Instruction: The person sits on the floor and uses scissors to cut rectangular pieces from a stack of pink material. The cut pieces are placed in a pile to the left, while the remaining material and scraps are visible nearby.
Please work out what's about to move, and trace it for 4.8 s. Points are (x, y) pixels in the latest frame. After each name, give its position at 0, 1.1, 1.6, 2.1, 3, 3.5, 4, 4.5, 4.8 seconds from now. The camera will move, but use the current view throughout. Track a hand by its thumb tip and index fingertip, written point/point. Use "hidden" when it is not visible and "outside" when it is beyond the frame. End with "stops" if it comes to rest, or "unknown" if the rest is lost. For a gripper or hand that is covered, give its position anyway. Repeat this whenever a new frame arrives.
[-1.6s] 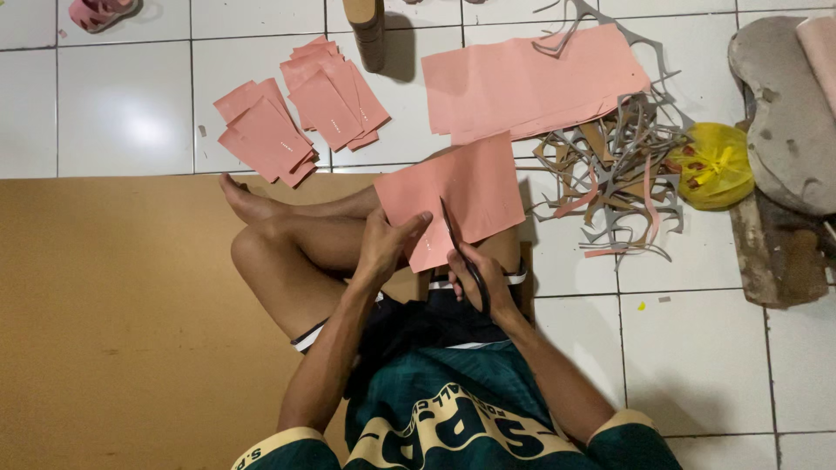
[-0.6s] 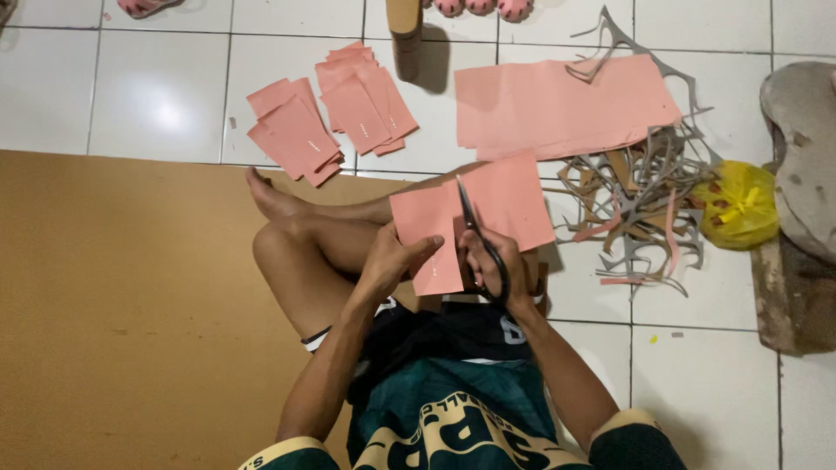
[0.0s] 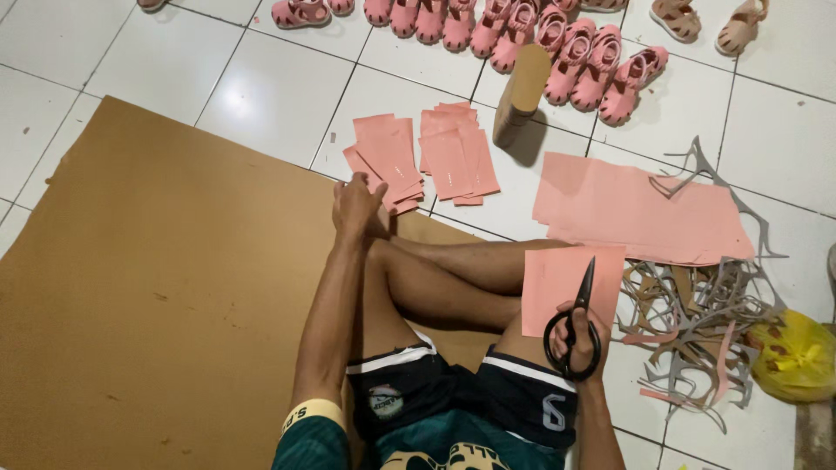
black scissors: (579, 317) (571, 273) (500, 278) (485, 305) (504, 287) (506, 288) (512, 286) (520, 284) (523, 284)
pink sheet: (570, 287) (512, 240) (425, 207) (446, 181) (480, 205) (486, 223) (488, 238) (494, 259) (484, 273)
left hand: (384, 189)/(362, 174) (480, 262)/(481, 252) (422, 214)/(417, 197) (433, 207)/(429, 193) (471, 233)/(465, 221) (482, 241)/(473, 228) (487, 244)/(483, 237) (498, 254)/(494, 241) (505, 260)/(498, 256)
right hand: (582, 310)/(561, 309) (544, 271)/(561, 267) (486, 280)/(485, 278) (483, 306)/(464, 298) (493, 295)/(488, 293) (498, 296)/(493, 306) (502, 290)/(500, 307) (511, 289)/(502, 292) (518, 291)/(505, 295)

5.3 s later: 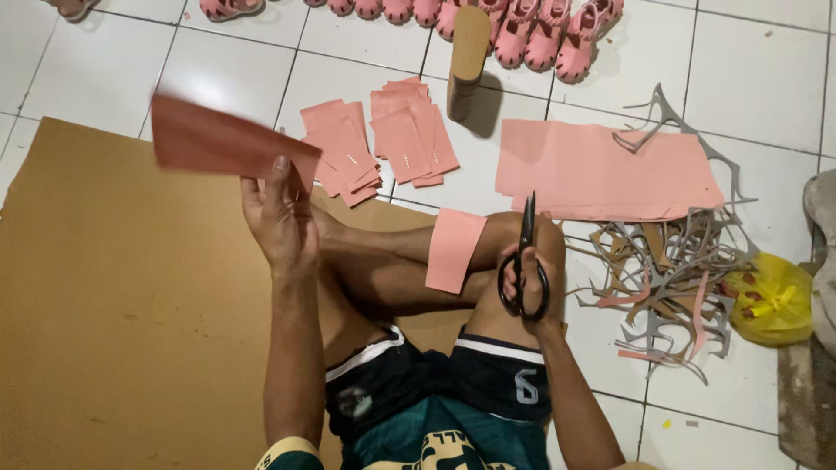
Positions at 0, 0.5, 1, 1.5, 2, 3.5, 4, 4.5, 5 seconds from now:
black scissors: (525, 255) (508, 253) (499, 250) (487, 248) (563, 264) outside outside (598, 321) (498, 325)
pink sheet: (455, 249) (455, 249) (454, 244) (339, 147) hidden hidden hidden hidden hidden
long pink sheet: (606, 168) (606, 168) (606, 168) (606, 168) (606, 168) outside (716, 117) (500, 237) (498, 239)
small pink rectangle: (232, 141) (432, 150) stops
left hand: (283, 160)/(272, 152) (427, 155)/(399, 152) (446, 219)/(440, 216) (336, 161)/(304, 148) (451, 193)/(449, 182) (547, 195)/(535, 155) (541, 216)/(543, 199) (472, 250)/(472, 240) (479, 266)/(474, 255)
right hand: (531, 249)/(505, 255) (510, 251)/(490, 255) (501, 248)/(480, 253) (485, 240)/(467, 247) (560, 255)/(540, 256) outside outside (578, 316)/(591, 305) (492, 328)/(478, 327)

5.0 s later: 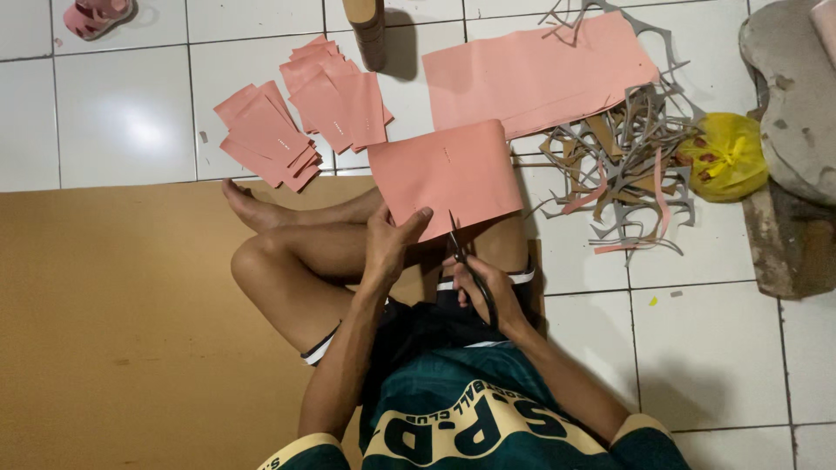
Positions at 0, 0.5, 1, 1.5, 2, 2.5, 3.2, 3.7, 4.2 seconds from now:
black scissors: (464, 261) (462, 260) (459, 252) (455, 236) (450, 222) (437, 204) (520, 215) (511, 232) (468, 259)
long pink sheet: (445, 179) (446, 181) (445, 180) (448, 182) (447, 182) (446, 180) (467, 176) (464, 176) (456, 183)
left hand: (428, 211)/(422, 202) (427, 211)/(421, 205) (419, 206)/(415, 203) (425, 212)/(417, 206) (423, 213)/(415, 211) (413, 220)/(407, 213) (419, 177)/(395, 165) (448, 205)/(447, 207) (429, 213)/(422, 203)
right hand: (457, 265)/(447, 269) (451, 266)/(449, 280) (457, 253)/(444, 267) (444, 232)/(445, 256) (440, 223)/(449, 247) (428, 204)/(443, 231) (521, 207)/(505, 194) (506, 235)/(502, 221) (463, 264)/(451, 267)

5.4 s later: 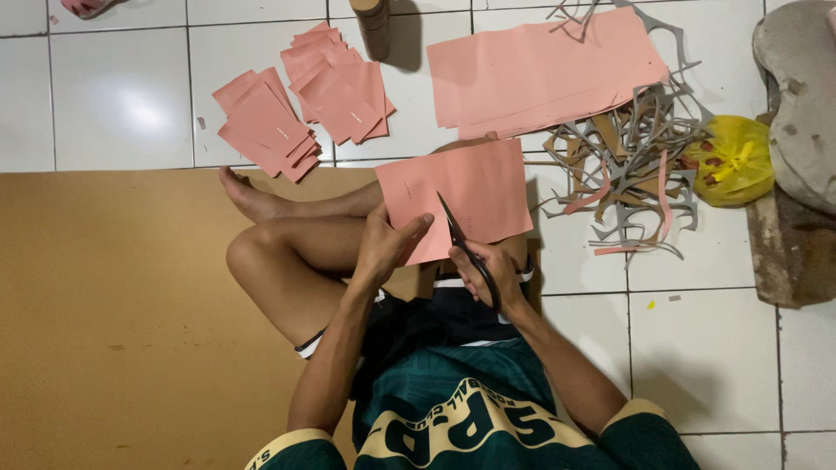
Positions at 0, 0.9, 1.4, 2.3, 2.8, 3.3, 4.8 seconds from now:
black scissors: (461, 243) (469, 222) (479, 226) (511, 244) (462, 236) (461, 231) (466, 225)
long pink sheet: (455, 198) (491, 194) (483, 200) (463, 199) (412, 129) (419, 134) (431, 191)
small pink rectangle: hidden (404, 231) (267, 156) (261, 140) stops
left hand: (428, 216)/(422, 205) (407, 220)/(407, 216) (286, 160)/(285, 148) (446, 212)/(444, 207) (396, 156)/(396, 158) (404, 162)/(401, 173) (435, 196)/(430, 198)
right hand: (453, 251)/(462, 274) (461, 222)/(455, 236) (476, 217)/(463, 234) (523, 237)/(492, 246) (451, 250)/(444, 233) (445, 242)/(448, 244) (452, 233)/(460, 244)

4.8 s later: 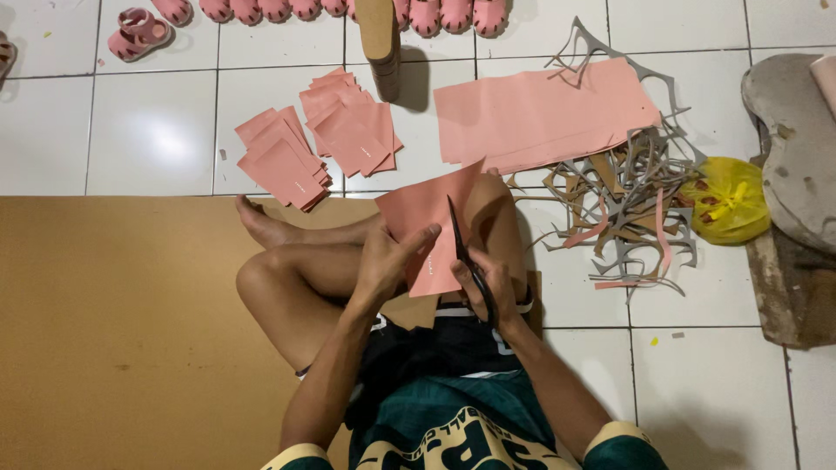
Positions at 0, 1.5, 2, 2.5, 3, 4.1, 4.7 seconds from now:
black scissors: (464, 255) (488, 245) (482, 245) (479, 247) (477, 247) (413, 231) (362, 196)
long pink sheet: (431, 222) (387, 193) (381, 191) (345, 197) (324, 193) (256, 197) hidden
left hand: (434, 227)/(430, 228) (396, 206)/(368, 215) (368, 183)/(361, 173) (342, 200)/(334, 190) (325, 202)/(320, 191) (335, 226)/(331, 210) (290, 236)/(285, 224)
right hand: (451, 262)/(459, 273) (492, 238)/(473, 248) (475, 243)/(464, 250) (467, 243)/(460, 250) (459, 244)/(457, 249) (390, 250)/(397, 229) (347, 213)/(355, 190)

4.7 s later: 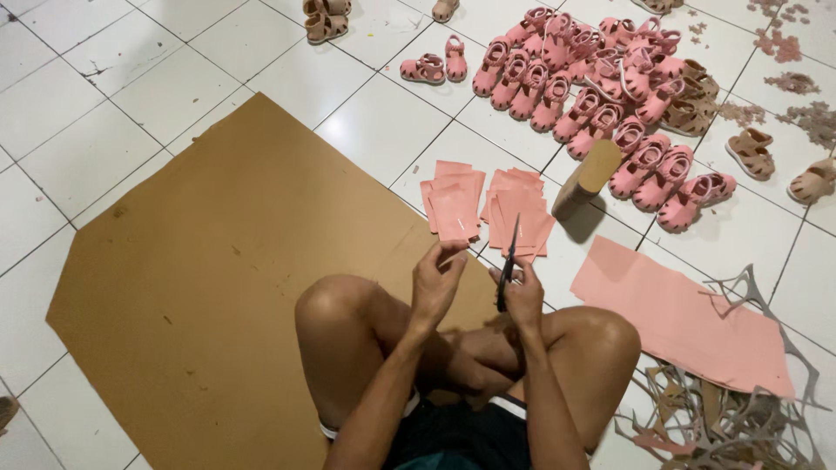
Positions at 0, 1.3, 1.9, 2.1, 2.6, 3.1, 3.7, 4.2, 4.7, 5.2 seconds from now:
black scissors: (507, 268) (492, 282) (492, 282) (492, 282) (492, 282) (492, 282) (492, 282) (491, 283) (622, 296) (670, 329)
pile of cut pink pieces: (452, 204) (453, 203) (444, 187) (409, 183) (400, 189) stops
pile of cut pink pieces: (517, 211) (517, 211) (517, 211) (517, 211) (517, 211) (516, 210) (505, 184) stops
left hand: (462, 256)/(463, 246) (440, 191)/(437, 207) (432, 179)/(420, 177) (405, 172)/(379, 166) (483, 225)/(469, 214) (511, 203)/(498, 213) (496, 181)/(474, 166) (496, 228)/(491, 219) (511, 243)/(509, 233) (643, 306)/(647, 300)
right hand: (493, 271)/(507, 260) (442, 195)/(476, 191) (439, 186)/(446, 179) (431, 190)/(446, 185) (527, 222)/(550, 221) (523, 216)/(532, 213) (529, 208)/(542, 209) (494, 297)/(504, 286) (604, 297)/(620, 283) (664, 325)/(684, 324)

